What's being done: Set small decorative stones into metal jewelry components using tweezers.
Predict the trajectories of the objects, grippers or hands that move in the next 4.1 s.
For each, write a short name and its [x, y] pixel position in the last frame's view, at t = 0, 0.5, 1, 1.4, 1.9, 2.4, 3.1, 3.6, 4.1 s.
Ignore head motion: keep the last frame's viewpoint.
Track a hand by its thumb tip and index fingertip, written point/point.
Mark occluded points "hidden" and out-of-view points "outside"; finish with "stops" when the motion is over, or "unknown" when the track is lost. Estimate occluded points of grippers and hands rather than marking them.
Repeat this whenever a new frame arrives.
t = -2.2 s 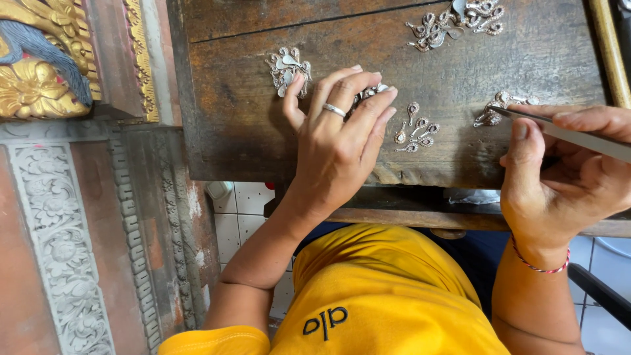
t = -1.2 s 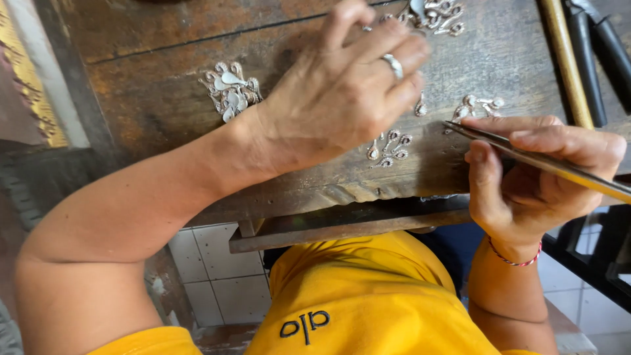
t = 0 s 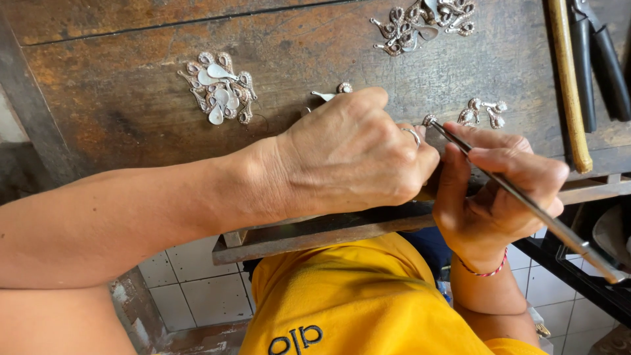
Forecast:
long steel tweezers: [525, 200] [544, 184] [548, 185] [541, 191] [561, 127] [567, 120] [555, 192] [535, 200] [522, 199]
silver teardrop jewelry setting: [428, 121] [438, 119] [441, 120] [439, 118] [441, 120] [455, 123] [453, 136] [443, 135] [448, 136]
small clear stone: [430, 119] [436, 116] [438, 117] [439, 118] [440, 119] [442, 123] [449, 134] [446, 133] [438, 134]
left hand: [401, 145]/[390, 167] [421, 132]/[416, 141] [421, 133]/[420, 141] [424, 134]/[423, 142] [419, 141]/[410, 154] [439, 133]/[416, 157] [420, 181]/[441, 140] [412, 192]/[434, 144] [436, 176]/[432, 152]
right hand: [456, 142]/[483, 160] [471, 134]/[504, 157] [475, 140]/[521, 157] [468, 135]/[501, 157] [485, 113]/[531, 125] [487, 114]/[527, 120] [479, 160]/[513, 161] [459, 152]/[497, 157] [456, 149]/[477, 155]

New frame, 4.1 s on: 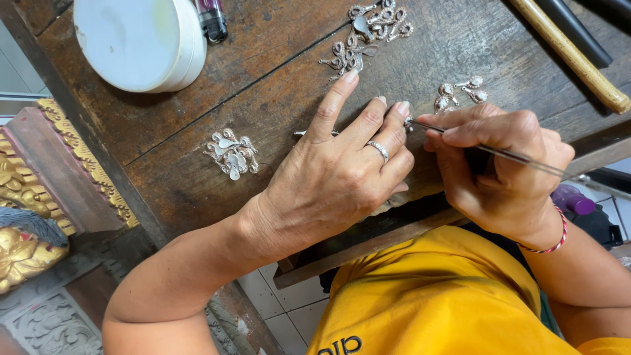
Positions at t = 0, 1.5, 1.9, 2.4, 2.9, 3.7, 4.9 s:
long steel tweezers: [523, 161] [537, 162] [523, 166] [502, 173] [519, 177] [514, 172] [528, 158]
silver teardrop jewelry setting: [408, 124] [405, 122] [398, 124] [398, 124] [398, 124] [398, 124] [388, 106]
left hand: [409, 165]/[396, 144] [397, 165]/[393, 139] [390, 134]/[371, 130] [408, 155]/[379, 136] [309, 32]/[303, 44] [332, 60]/[323, 64] [375, 106]/[376, 120]
right hand: [433, 131]/[454, 130] [438, 143]/[463, 140] [431, 139]/[448, 145] [428, 134]/[450, 146] [439, 139]/[471, 144] [429, 140]/[453, 147] [440, 130]/[470, 132]

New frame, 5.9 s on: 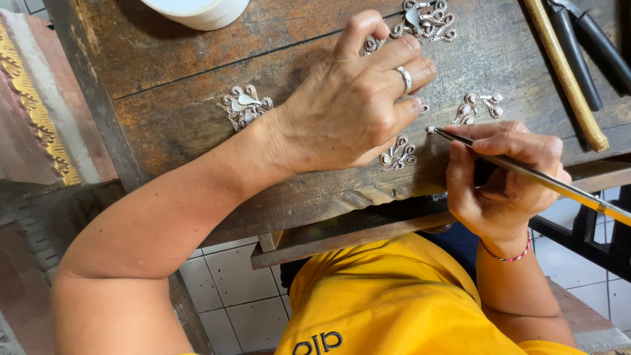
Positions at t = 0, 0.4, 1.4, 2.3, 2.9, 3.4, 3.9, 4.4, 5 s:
long steel tweezers: [537, 175] [543, 164] [526, 135] [541, 128] [539, 132] [548, 124] [537, 158] [538, 154] [542, 142]
small clear stone: [431, 129] [431, 113] [425, 111] [429, 112] stops
left hand: [404, 107]/[391, 109] [414, 113]/[397, 125] [417, 111]/[403, 126] [412, 113]/[397, 126] [415, 117]/[400, 127] [417, 109]/[400, 123] [414, 110]/[398, 124] [420, 111]/[398, 124] [414, 112]/[398, 126]
right hand: [459, 139]/[488, 148] [467, 126]/[507, 140] [467, 117]/[456, 121] [471, 113]/[511, 120] [470, 114]/[507, 122] [485, 110]/[517, 117] [451, 119]/[478, 127] [452, 120]/[482, 128] [464, 115]/[498, 126]

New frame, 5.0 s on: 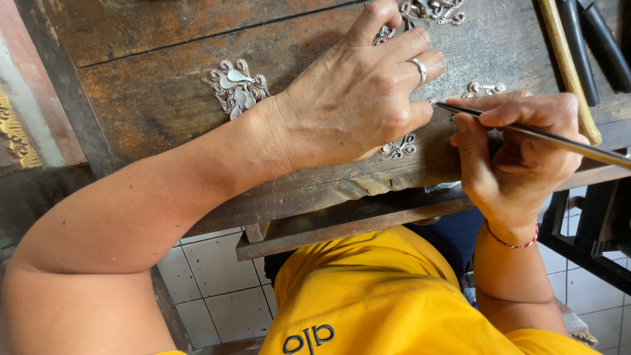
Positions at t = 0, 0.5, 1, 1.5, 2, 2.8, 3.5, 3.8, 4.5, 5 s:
long steel tweezers: [542, 136] [541, 131] [550, 122] [551, 125] [543, 151] outside [540, 169] [540, 164] [548, 159] [550, 163]
silver teardrop jewelry setting: [432, 103] [432, 101] [434, 100] [434, 100] [433, 102] [473, 92] [464, 107] stops
small clear stone: [433, 102] [432, 102] [435, 99] [435, 100] [434, 101] [474, 90] [466, 104] stops
left hand: [415, 101]/[397, 115] [413, 100]/[396, 114] [408, 96]/[397, 112] [413, 94]/[397, 111] [419, 97]/[398, 112] [420, 126]/[469, 95] [369, 93]/[377, 90] [375, 119]/[372, 115] [445, 105]/[423, 120] [400, 125]/[406, 117]
right hand: [465, 106]/[499, 118] [463, 104]/[493, 116] [477, 103]/[515, 110] [478, 104]/[516, 116] [459, 108]/[476, 124] [610, 122]/[595, 144] [502, 128]/[518, 141] [511, 129]/[528, 148] [525, 134]/[542, 148] [527, 138]/[545, 151]

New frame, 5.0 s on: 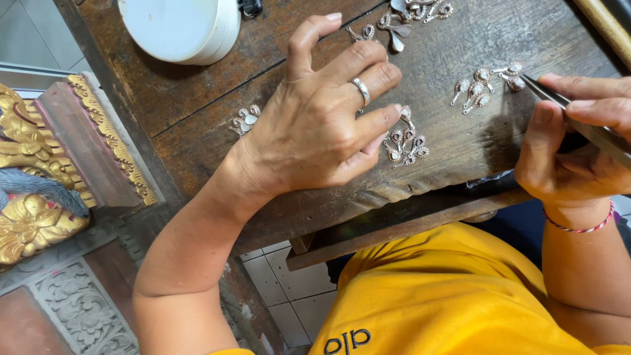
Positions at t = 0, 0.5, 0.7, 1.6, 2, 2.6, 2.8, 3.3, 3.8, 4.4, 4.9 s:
long steel tweezers: [589, 126] [606, 133] [609, 172] [571, 266] [494, 286] [508, 298] [541, 238] [538, 185] [521, 165] [517, 155] [515, 169]
left hand: [384, 123]/[387, 113] [422, 119]/[388, 112] [404, 99]/[382, 104] [368, 76]/[362, 106] [378, 81]/[363, 101] [397, 93]/[389, 113] [374, 93]/[371, 115] [368, 95]/[368, 112] [376, 127]/[370, 154] [374, 135]/[373, 161] [372, 148]/[373, 178]
right hand: [551, 103]/[581, 112] [566, 102]/[604, 116] [537, 124]/[591, 136] [487, 206]/[507, 225] [441, 255]/[451, 251] [468, 257]/[445, 214] [479, 178]/[504, 190] [453, 146]/[492, 150] [438, 136]/[475, 140] [435, 126]/[457, 134] [434, 127]/[436, 139]

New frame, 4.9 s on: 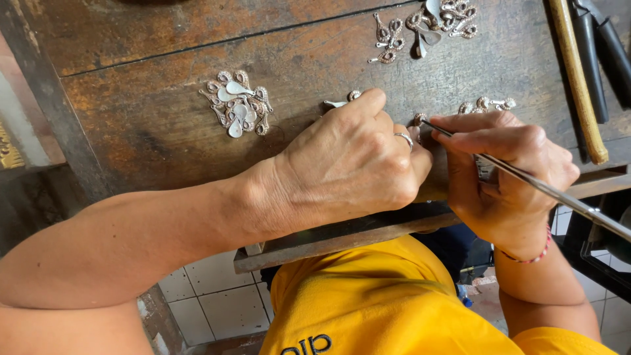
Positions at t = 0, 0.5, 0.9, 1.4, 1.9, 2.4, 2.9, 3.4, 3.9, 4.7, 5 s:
long steel tweezers: [530, 180] [534, 189] [534, 182] [533, 195] [532, 184] [527, 195] [528, 205] [526, 187] [544, 173] [541, 198] [540, 194]
silver teardrop jewelry setting: [419, 120] [421, 122] [424, 121] [433, 127] [434, 131] [435, 134] [435, 134] [434, 133] stops
small clear stone: [420, 118] [422, 120] [424, 119] [434, 125] [440, 128] [438, 133] [442, 133] [433, 131] [445, 132] [445, 139] [443, 149]
left hand: [389, 139]/[384, 170] [399, 133]/[387, 164] [395, 131]/[392, 159] [420, 136]/[411, 152] [414, 139]/[416, 148] [404, 136]/[412, 150] [413, 147]/[421, 146] [408, 144]/[418, 146] [409, 142]/[420, 145] [403, 130]/[440, 133] [407, 140]/[430, 138]
right hand: [456, 130]/[460, 141] [471, 137]/[461, 154] [450, 132]/[475, 137] [464, 138]/[468, 151] [464, 142]/[476, 156] [457, 149]/[467, 152] [470, 153]/[469, 162] [459, 145]/[464, 155] [479, 137]/[481, 158] [459, 160]/[489, 162] [468, 159]/[499, 169]

